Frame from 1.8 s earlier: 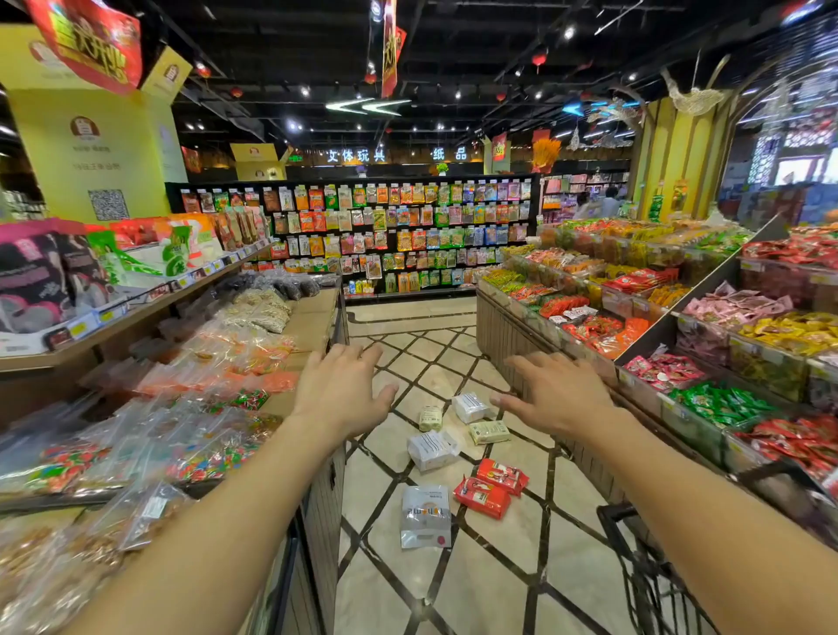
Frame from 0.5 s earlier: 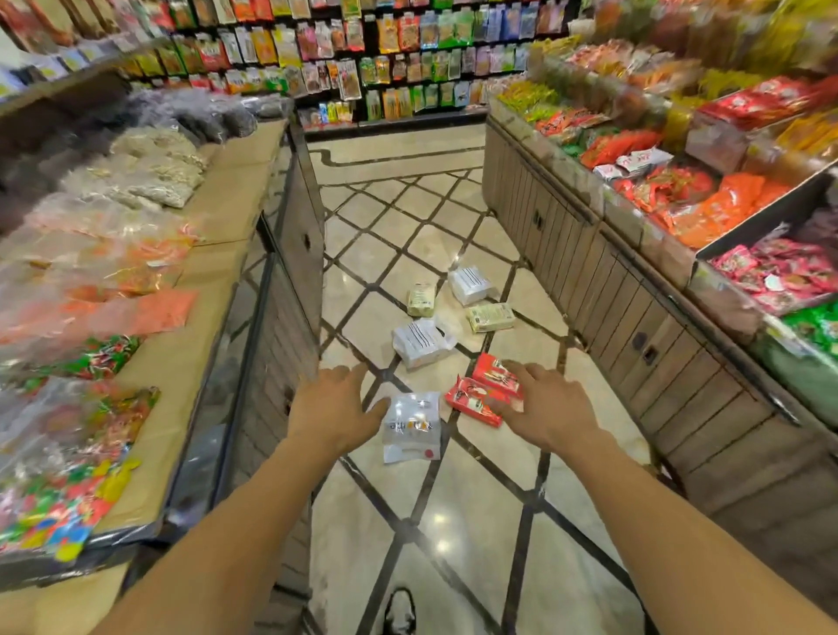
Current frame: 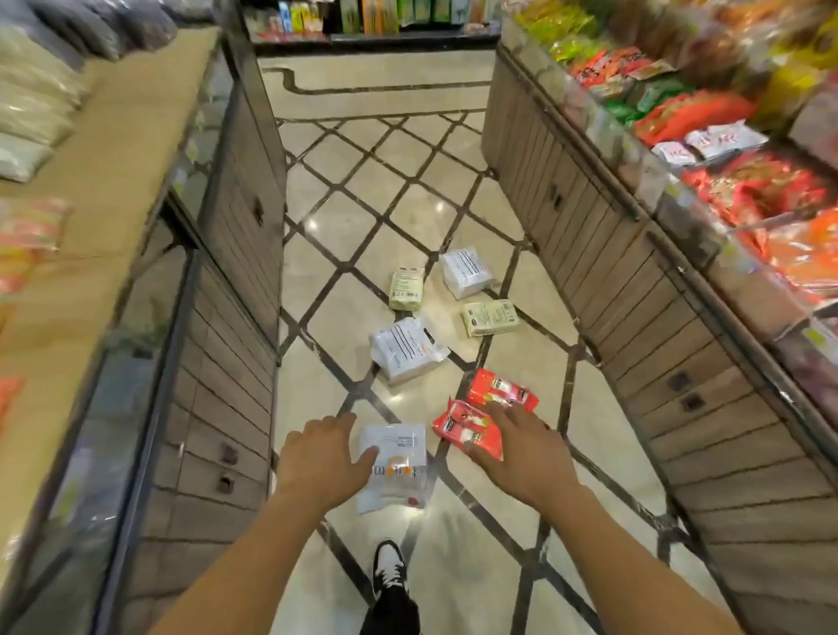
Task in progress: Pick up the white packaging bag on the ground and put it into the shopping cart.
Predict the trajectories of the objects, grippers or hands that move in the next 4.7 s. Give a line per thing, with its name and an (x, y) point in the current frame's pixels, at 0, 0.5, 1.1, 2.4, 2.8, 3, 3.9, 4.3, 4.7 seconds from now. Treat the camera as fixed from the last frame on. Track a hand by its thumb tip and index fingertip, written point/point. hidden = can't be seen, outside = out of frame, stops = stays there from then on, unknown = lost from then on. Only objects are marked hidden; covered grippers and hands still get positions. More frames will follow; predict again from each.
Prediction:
white plastic bag of bowls: (394, 466) (394, 466) (391, 459) (591, 169) outside hidden hidden hidden outside
left hand: (376, 442)/(351, 411) (383, 435)/(365, 440) (380, 443)/(358, 435) (569, 115)/(539, 86) outside unknown
right hand: (463, 439)/(482, 403) (413, 425)/(424, 417) (406, 439)/(418, 428) (663, 131)/(688, 132) unknown

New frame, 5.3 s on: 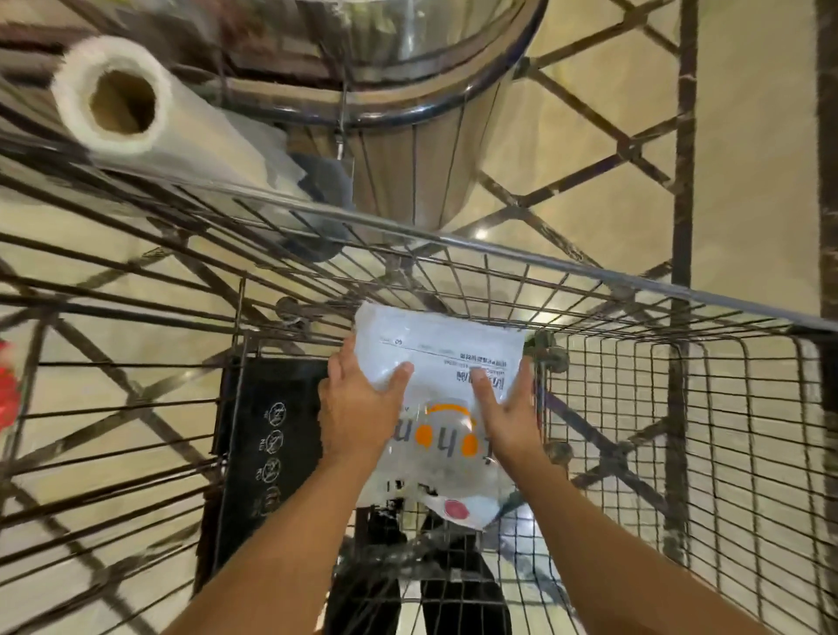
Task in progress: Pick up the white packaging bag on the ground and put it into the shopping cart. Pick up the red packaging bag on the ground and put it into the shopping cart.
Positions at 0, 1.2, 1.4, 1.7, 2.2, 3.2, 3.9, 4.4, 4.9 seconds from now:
white plastic bag of bowls: (436, 408) outside stops

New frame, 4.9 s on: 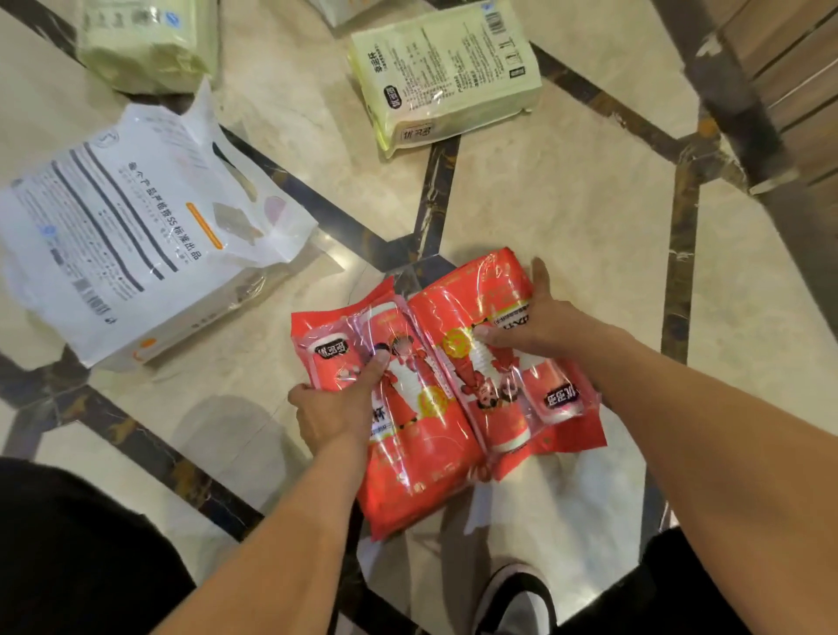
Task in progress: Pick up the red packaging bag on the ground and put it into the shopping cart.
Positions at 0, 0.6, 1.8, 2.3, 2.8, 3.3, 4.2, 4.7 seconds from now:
red pack of paper cups: (504, 360) (509, 326) hidden hidden hidden hidden hidden hidden
left hand: (384, 347)/(322, 386) (411, 331)/(355, 349) unknown
right hand: (470, 336)/(539, 259) (487, 289)/(549, 240) unknown

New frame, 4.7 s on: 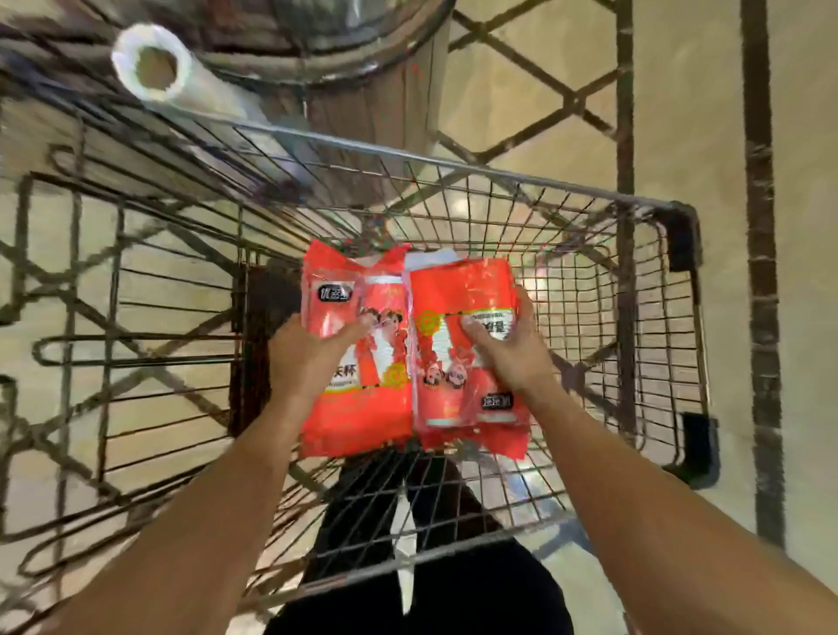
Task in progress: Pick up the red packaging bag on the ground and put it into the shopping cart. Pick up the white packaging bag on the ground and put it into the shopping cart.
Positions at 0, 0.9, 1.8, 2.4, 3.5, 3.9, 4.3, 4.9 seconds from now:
red pack of paper cups: (357, 354) (361, 405) hidden hidden hidden hidden hidden hidden
red pack of paper cups: (469, 354) (457, 389) hidden hidden hidden hidden hidden hidden
left hand: (369, 311)/(342, 322) (327, 344)/(285, 306) unknown
right hand: (467, 319)/(509, 290) (453, 343)/(484, 297) unknown

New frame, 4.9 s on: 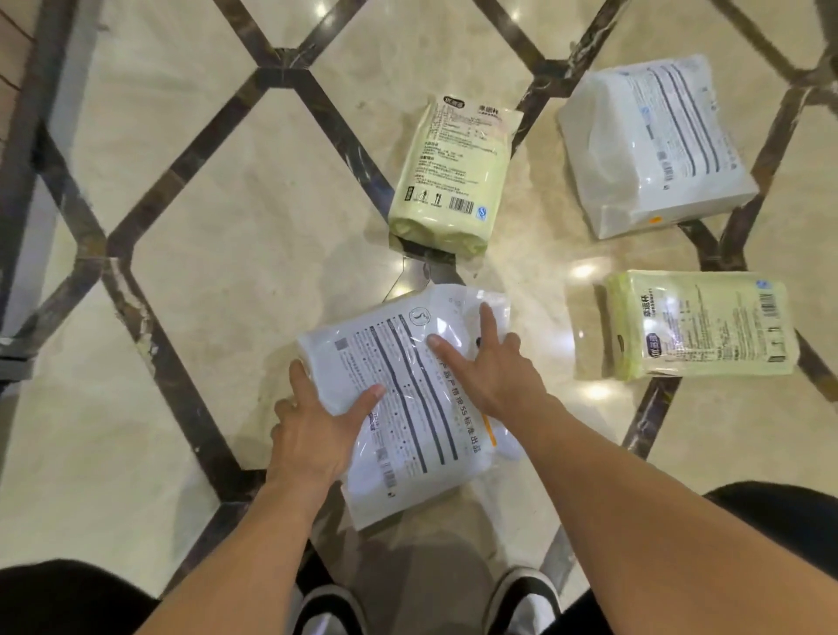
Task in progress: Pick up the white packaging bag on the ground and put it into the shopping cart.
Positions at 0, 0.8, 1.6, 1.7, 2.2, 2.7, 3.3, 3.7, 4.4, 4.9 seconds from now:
white plastic bag with striped label: (409, 399) (489, 385) hidden hidden hidden hidden hidden hidden hidden hidden
left hand: (383, 381)/(296, 359) (445, 296)/(369, 245) unknown
right hand: (430, 335)/(483, 302) (638, 244)/(593, 241) unknown

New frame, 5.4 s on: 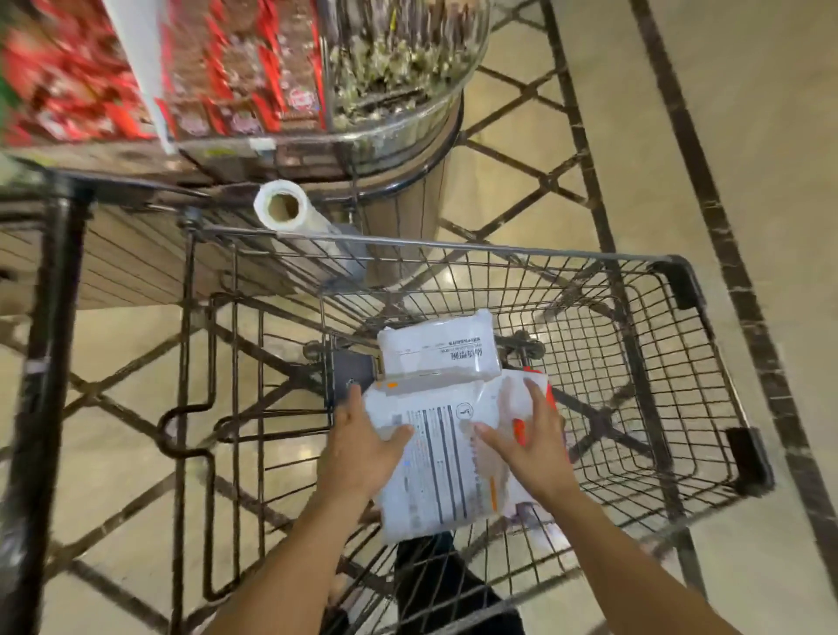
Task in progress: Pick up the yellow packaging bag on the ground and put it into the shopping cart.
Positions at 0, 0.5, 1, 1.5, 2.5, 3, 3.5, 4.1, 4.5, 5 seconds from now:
white plastic bag with striped label: (443, 452) outside hidden hidden hidden hidden hidden hidden hidden hidden
left hand: (412, 423)/(359, 385) outside unknown
right hand: (474, 424)/(525, 375) (58, 410)/(216, 212) unknown

